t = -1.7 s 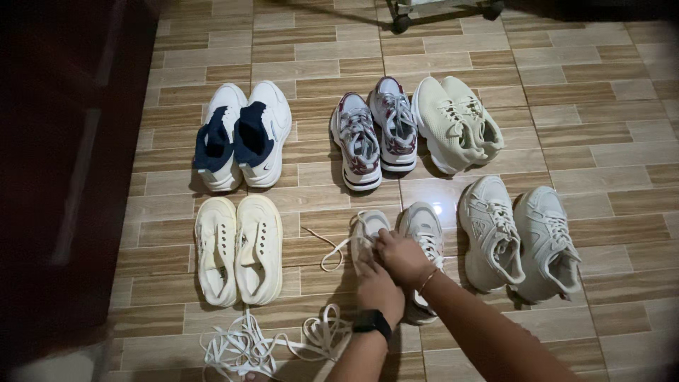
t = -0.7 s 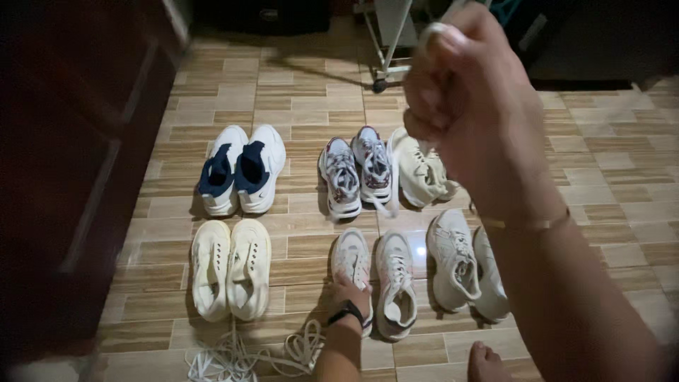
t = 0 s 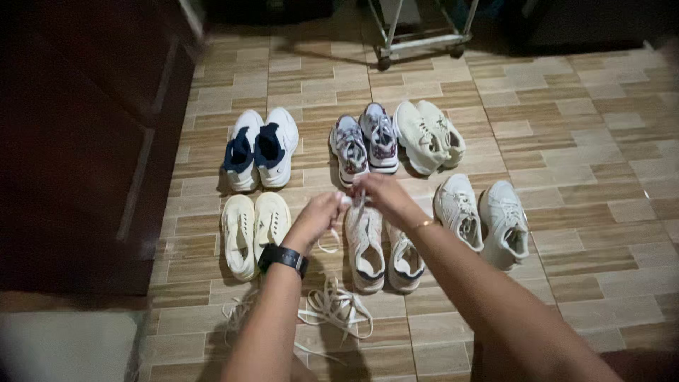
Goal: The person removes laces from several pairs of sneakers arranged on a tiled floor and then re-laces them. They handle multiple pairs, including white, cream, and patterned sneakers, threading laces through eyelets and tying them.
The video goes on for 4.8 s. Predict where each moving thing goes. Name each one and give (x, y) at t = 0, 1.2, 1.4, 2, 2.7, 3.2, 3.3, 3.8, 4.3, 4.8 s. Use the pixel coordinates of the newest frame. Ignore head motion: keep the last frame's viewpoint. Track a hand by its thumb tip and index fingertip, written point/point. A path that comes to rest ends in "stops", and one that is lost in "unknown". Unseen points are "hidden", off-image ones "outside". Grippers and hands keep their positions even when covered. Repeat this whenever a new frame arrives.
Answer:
white sneaker with pink stripes: (404, 255) (402, 245) (401, 248) (398, 250) (393, 245) (397, 250) (398, 250) (398, 253) (395, 253) (401, 255)
white shoelace: (346, 210) (393, 303) stops
left hand: (337, 195)/(342, 211) (392, 254)/(393, 237) (392, 262)/(393, 232) (387, 249)/(382, 255) (389, 256)/(388, 240) (389, 252)/(391, 239) (389, 253)/(391, 240) (389, 254)/(391, 242) (391, 248)/(388, 241) (389, 230)/(378, 227)
right hand: (362, 179)/(356, 189) (399, 248)/(399, 241) (407, 255)/(407, 242) (420, 245)/(422, 246) (401, 255)/(404, 247) (399, 253)/(400, 251) (400, 254)/(400, 252) (399, 256)/(400, 251) (414, 191)/(415, 199) (407, 256)/(408, 254)

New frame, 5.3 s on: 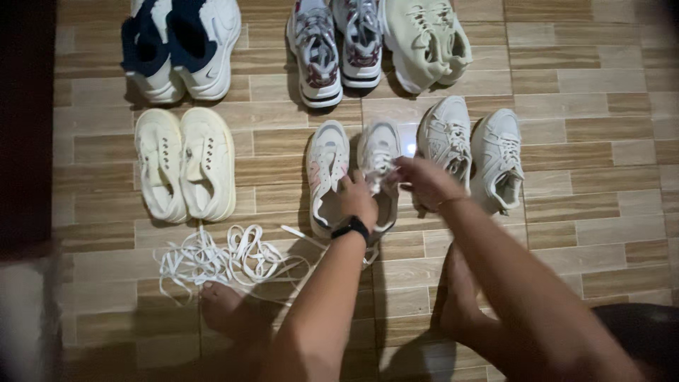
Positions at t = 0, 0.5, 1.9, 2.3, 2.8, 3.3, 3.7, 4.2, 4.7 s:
white sneaker with pink stripes: (379, 175) (367, 182) (374, 175) (372, 175) (376, 178) (379, 175) (376, 179) (376, 181) (382, 181)
white shoelace: (382, 166) (370, 173) (370, 170) (368, 164) (381, 167) (383, 166) (382, 167) (376, 172) (373, 170)
left hand: (365, 198)/(359, 175) (366, 200)/(354, 177) (367, 187)/(369, 181) (372, 191)/(372, 173) (371, 186)/(367, 172) (379, 178)/(373, 169) (378, 176)/(372, 174) (361, 160)/(355, 153) (342, 131)/(338, 115)
right hand: (400, 160)/(393, 168) (440, 144)/(444, 142) (376, 191)/(380, 182) (380, 177)/(383, 177) (401, 148)/(393, 142) (387, 192)/(395, 185) (388, 193)/(395, 188) (382, 197)/(400, 192) (382, 203)/(378, 183)

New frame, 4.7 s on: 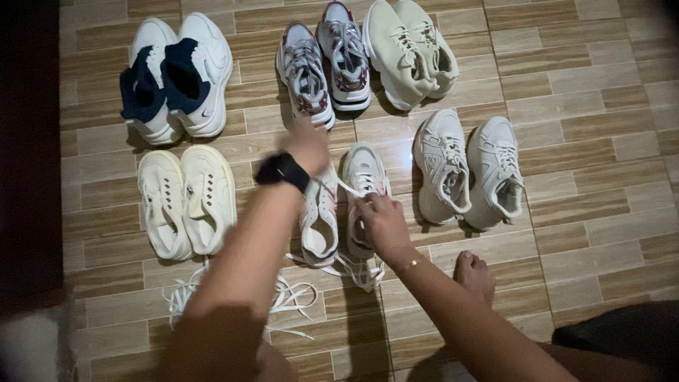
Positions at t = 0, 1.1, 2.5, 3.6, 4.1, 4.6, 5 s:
white sneaker with pink stripes: (366, 198) (356, 197) (350, 198) (358, 199) stops
white shoelace: (358, 188) (354, 183) (347, 180) (367, 181) (375, 186) (353, 184) (340, 187)
left hand: (322, 153)/(318, 138) (345, 212)/(339, 190) (343, 199)/(340, 194) (343, 193)/(340, 183) (348, 191)/(343, 181) (349, 162)/(338, 159) (283, 159)/(276, 158)
right hand: (368, 221)/(363, 201) (361, 202)/(361, 198) (349, 194)/(354, 191) (391, 166)/(391, 156) (396, 139)/(408, 121) (364, 218)/(375, 204) (372, 211)/(379, 204)

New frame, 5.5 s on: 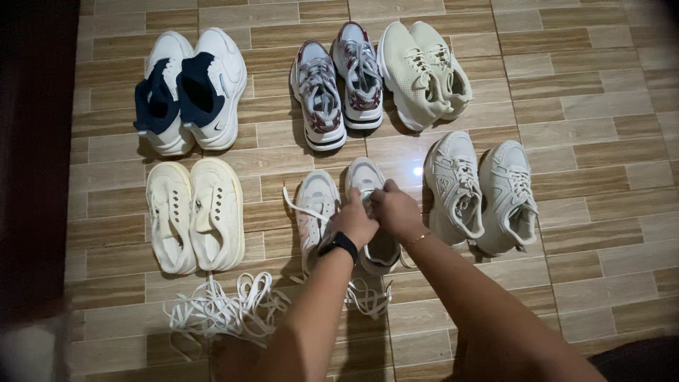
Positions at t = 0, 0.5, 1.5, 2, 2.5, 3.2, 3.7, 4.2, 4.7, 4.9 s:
white sneaker with pink stripes: (372, 215) (374, 218) (353, 222) (357, 222) (359, 224) (362, 227) (357, 225) (363, 223) (363, 223) (356, 225)
white shoelace: (367, 202) (370, 204) (373, 208) (359, 178) (362, 182) (365, 202) (371, 196) (368, 179) (368, 195) (370, 189)
left hand: (372, 222)/(355, 192) (376, 222)/(361, 190) (347, 221)/(333, 200) (345, 225)/(341, 202) (349, 232)/(339, 212) (348, 233)/(339, 221) (351, 234)/(346, 229) (359, 222)/(353, 204) (349, 230)/(344, 212) (342, 230)/(333, 216)
right hand: (376, 208)/(376, 202) (378, 208)/(381, 212) (414, 145)/(407, 144) (351, 212)/(354, 204) (354, 217)/(350, 211) (366, 181)/(360, 189) (397, 122)/(401, 135) (366, 203)/(370, 203) (362, 194)/(365, 202) (395, 163)/(397, 165)

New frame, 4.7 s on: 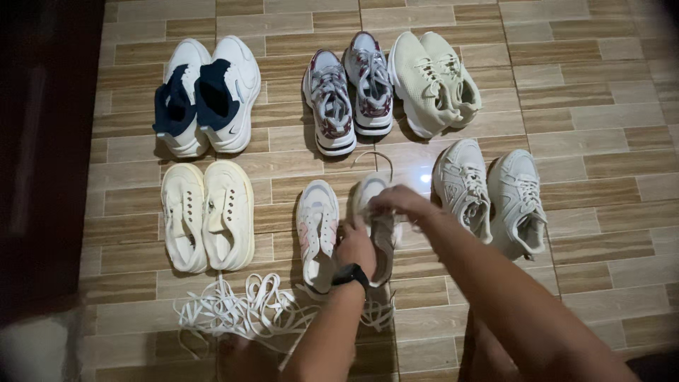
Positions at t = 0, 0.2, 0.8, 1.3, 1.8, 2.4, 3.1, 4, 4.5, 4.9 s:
white sneaker with pink stripes: (375, 229) (367, 232) (366, 229) (370, 230) (379, 229) (367, 225) (363, 220) (365, 230) (366, 229) (373, 186)
white shoelace: (380, 202) (382, 196) (381, 197) (389, 194) (377, 206) (369, 201) (384, 180) (366, 200) (368, 208) (377, 206)
left hand: (361, 236)/(356, 218) (353, 237)/(345, 222) (353, 231)/(345, 221) (355, 238)/(353, 238) (357, 237)/(347, 217) (357, 233)/(350, 228) (351, 226)/(350, 227) (357, 214)/(363, 204) (354, 216)/(361, 211) (345, 200)/(363, 192)
right hand: (374, 201)/(376, 208) (407, 170)/(409, 173) (395, 181)/(384, 163) (364, 218)/(358, 213) (382, 189)/(376, 202) (364, 179)/(359, 187) (398, 131)/(386, 130) (366, 202)/(370, 200) (371, 212)/(372, 208) (388, 185)/(390, 196)

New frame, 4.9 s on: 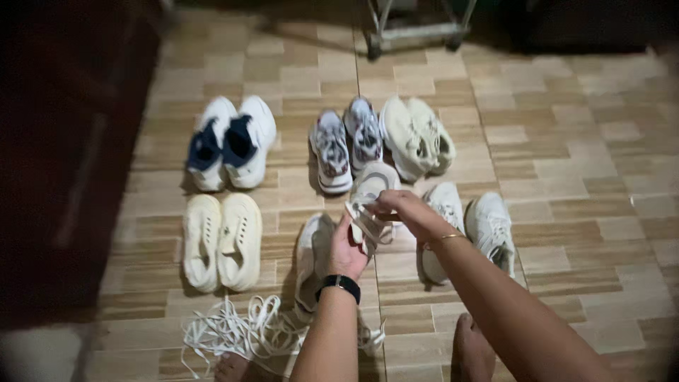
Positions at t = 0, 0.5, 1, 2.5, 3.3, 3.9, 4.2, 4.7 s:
white sneaker with pink stripes: (313, 263) (313, 263) (313, 263) (300, 248) (280, 217) (277, 205) (266, 180) (266, 180)
white sneaker with pink stripes: (370, 212) (345, 183) (360, 225) (339, 235) stops
white shoelace: (369, 215) hidden hidden (368, 320) (365, 247) stops
left hand: (343, 214)/(358, 208) (329, 210)/(343, 199) (345, 245)/(363, 234) (324, 266)/(319, 262) (307, 234)/(297, 229) (309, 222)/(302, 221) (318, 128)/(316, 120) (318, 131)/(316, 107)

